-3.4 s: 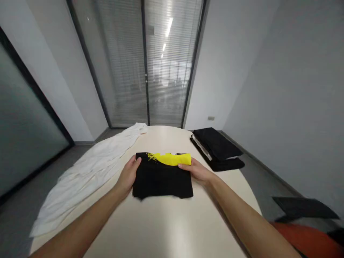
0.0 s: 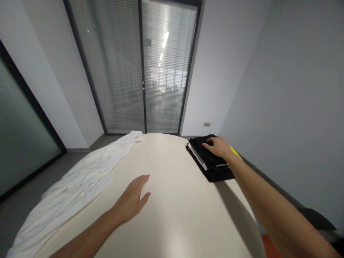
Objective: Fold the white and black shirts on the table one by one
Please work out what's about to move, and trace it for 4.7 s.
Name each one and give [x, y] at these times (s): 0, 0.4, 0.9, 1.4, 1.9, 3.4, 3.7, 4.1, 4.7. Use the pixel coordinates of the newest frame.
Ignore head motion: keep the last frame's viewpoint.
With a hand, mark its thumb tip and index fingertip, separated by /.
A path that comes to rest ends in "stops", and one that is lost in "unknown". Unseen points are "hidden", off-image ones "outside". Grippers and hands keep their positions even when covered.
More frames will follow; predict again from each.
black shirt with yellow print: hidden [216, 150] [218, 150] [217, 148] [216, 150] [210, 149] stops
white T-shirt: [81, 181] [81, 181] [81, 181] [81, 181] [81, 181] [100, 190] [122, 200] [126, 198] [121, 196]
left hand: [148, 192]/[150, 177] [149, 191]/[151, 176] [149, 191]/[151, 176] [149, 191]/[151, 177] [149, 191]/[151, 177] [143, 180]/[145, 175] [155, 179]/[159, 176] [149, 159]/[152, 156] [117, 145]/[108, 142]

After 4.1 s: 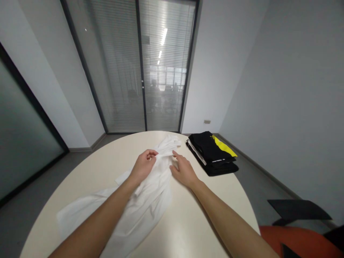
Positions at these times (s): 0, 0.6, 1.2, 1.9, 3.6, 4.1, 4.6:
white T-shirt: [142, 195] [131, 193] [135, 198] [136, 204] [137, 194] [137, 205] [142, 213]
left hand: [155, 158]/[157, 155] [123, 145]/[113, 141] [143, 167]/[149, 163] [156, 172]/[153, 157] [114, 142]/[116, 138] [151, 178]/[157, 181] [160, 191]/[165, 190]
right hand: [172, 166]/[173, 152] [156, 189]/[156, 173] [176, 166]/[174, 157] [177, 166]/[175, 158] [193, 149]/[191, 150] [180, 157]/[183, 150] [167, 180]/[165, 159]

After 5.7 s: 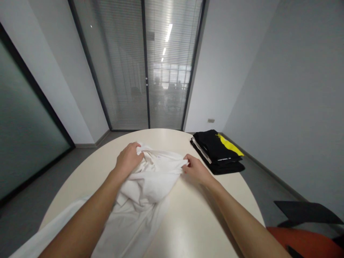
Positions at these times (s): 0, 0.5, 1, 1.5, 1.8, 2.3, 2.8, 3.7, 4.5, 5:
white T-shirt: [141, 197] [142, 196] [142, 191] [145, 188] [150, 184] [155, 179] [162, 167] stops
left hand: [140, 152]/[140, 146] [142, 155]/[142, 148] [124, 151]/[128, 144] [146, 168]/[146, 155] [145, 167]/[142, 153] [144, 162]/[140, 153] [140, 158]/[142, 154] [123, 150]/[124, 149] [136, 170]/[137, 167] [135, 165]/[133, 167]
right hand: [184, 166]/[184, 165] [175, 167]/[174, 154] [195, 159]/[189, 156] [169, 186]/[159, 172] [185, 166]/[176, 165] [172, 179]/[162, 172] [193, 166]/[182, 160] [201, 159]/[195, 156] [193, 172]/[185, 169] [171, 197]/[168, 186]

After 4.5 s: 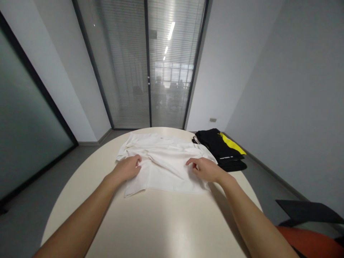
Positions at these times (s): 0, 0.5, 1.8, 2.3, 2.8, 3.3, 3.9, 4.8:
white T-shirt: [164, 163] [164, 163] [160, 188] [161, 189] [160, 187] [157, 175] [158, 166] [156, 186]
left hand: [139, 167]/[140, 163] [138, 162]/[137, 164] [143, 171]/[135, 169] [155, 175]/[149, 158] [158, 170]/[152, 155] unknown
right hand: [195, 169]/[187, 166] [174, 193]/[170, 182] [173, 223]/[163, 183] [173, 191]/[176, 165] [165, 164]/[175, 155] [162, 152]/[168, 143] [165, 144]/[171, 138] [168, 200]/[160, 184]

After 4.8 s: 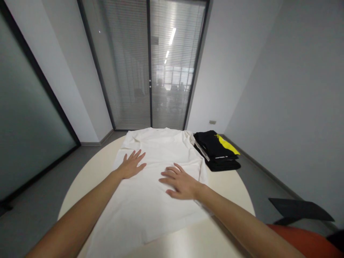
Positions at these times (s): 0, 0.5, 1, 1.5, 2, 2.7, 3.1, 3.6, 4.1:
white T-shirt: [156, 181] [156, 182] [161, 182] [164, 181] [161, 182] stops
left hand: [145, 164]/[145, 154] [143, 169]/[144, 157] [148, 162]/[145, 156] [150, 164]/[147, 157] [153, 166]/[149, 156] [151, 170]/[149, 159] [150, 173]/[151, 162] [145, 166]/[146, 158] [143, 150]/[140, 145]
right hand: [167, 194]/[160, 180] [163, 214]/[158, 185] [199, 171]/[203, 164] [212, 183]/[204, 163] [184, 179]/[182, 165] [169, 199]/[163, 176] [165, 210]/[156, 184] [164, 215]/[154, 188] [150, 166]/[151, 164]

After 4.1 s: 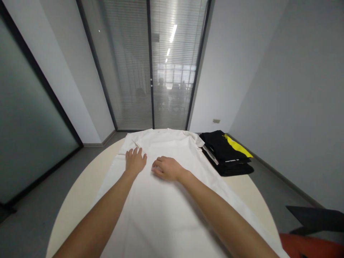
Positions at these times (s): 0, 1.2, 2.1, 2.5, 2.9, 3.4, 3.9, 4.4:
left hand: [145, 154]/[142, 148] [149, 147]/[145, 142] [154, 153]/[151, 146] [157, 161]/[154, 152] [158, 163]/[156, 153] [158, 163]/[157, 153] unknown
right hand: [154, 172]/[154, 170] [156, 171]/[153, 169] [159, 168]/[159, 161] [172, 167]/[177, 157] [178, 164]/[184, 155] [176, 158]/[179, 149] [171, 144]/[176, 139] [170, 144]/[174, 140]

